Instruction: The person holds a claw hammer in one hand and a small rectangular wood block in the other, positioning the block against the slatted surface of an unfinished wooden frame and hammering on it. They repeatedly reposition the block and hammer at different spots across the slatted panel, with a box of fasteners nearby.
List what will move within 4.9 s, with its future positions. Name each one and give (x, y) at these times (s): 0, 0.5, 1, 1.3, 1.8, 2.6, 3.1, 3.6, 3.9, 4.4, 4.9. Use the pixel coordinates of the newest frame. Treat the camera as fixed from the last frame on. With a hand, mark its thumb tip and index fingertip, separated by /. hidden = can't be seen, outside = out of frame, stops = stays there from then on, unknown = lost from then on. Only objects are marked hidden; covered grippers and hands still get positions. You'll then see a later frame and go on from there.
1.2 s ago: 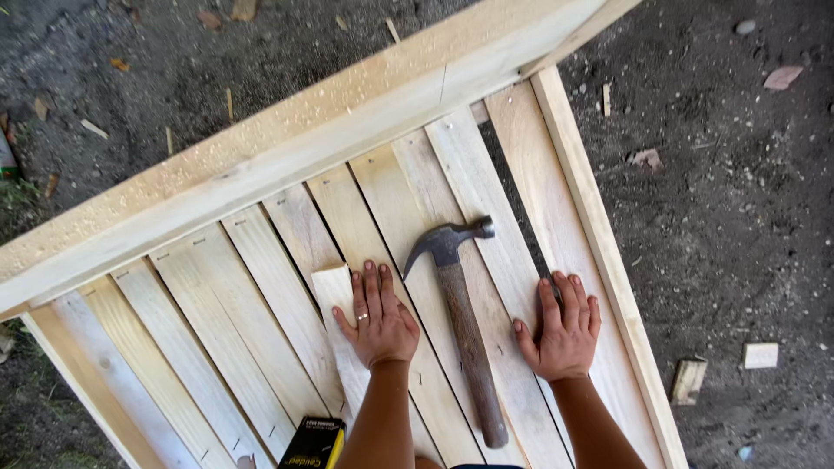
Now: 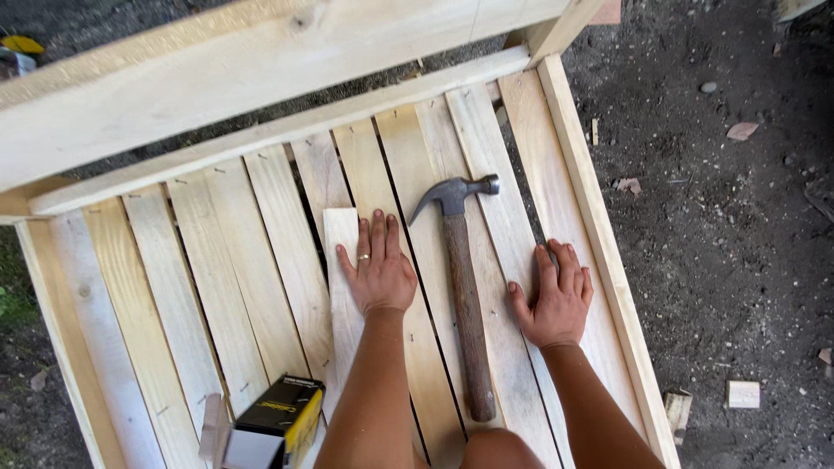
claw hammer with wooden handle: (463, 280) (463, 280) (463, 280) (502, 233) (609, 208) (604, 204) stops
pale rectangular wood block: (344, 293) (344, 293) (344, 293) (344, 293) (344, 293) (388, 164) (381, 179) (416, 208) (407, 207) (417, 196) (432, 181)
left hand: (396, 257)/(390, 217) (399, 259)/(391, 219) (400, 256)/(392, 217) (400, 258)/(392, 219) (395, 258)/(388, 220) (409, 155)/(375, 135) (360, 183)/(343, 154) (420, 210)/(403, 182) (414, 210)/(396, 186) (428, 198)/(406, 172) (458, 166)/(435, 146)
right hand: (513, 284)/(540, 248) (514, 287)/(540, 251) (456, 279)/(494, 258) (494, 259)/(521, 247) (585, 224)/(619, 231) (570, 222)/(610, 226) stops

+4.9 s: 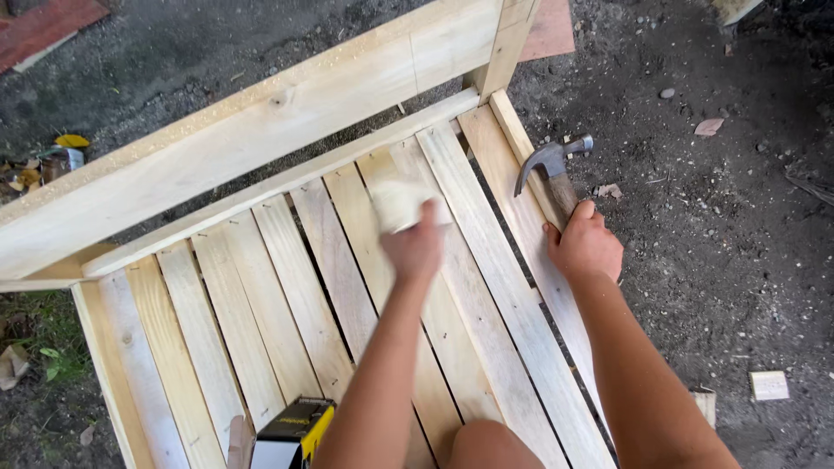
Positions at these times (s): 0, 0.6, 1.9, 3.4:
claw hammer with wooden handle: (564, 205) (525, 215) (566, 298) (445, 326)
pale rectangular wood block: (405, 206) (396, 230) (482, 208) (430, 217)
left hand: (429, 191)/(408, 177) (397, 229)/(396, 224) (490, 212)/(452, 190) (448, 216)/(437, 204)
right hand: (547, 228)/(584, 223) (519, 242)/(544, 233) (549, 311)/(552, 330) (447, 356)/(464, 340)

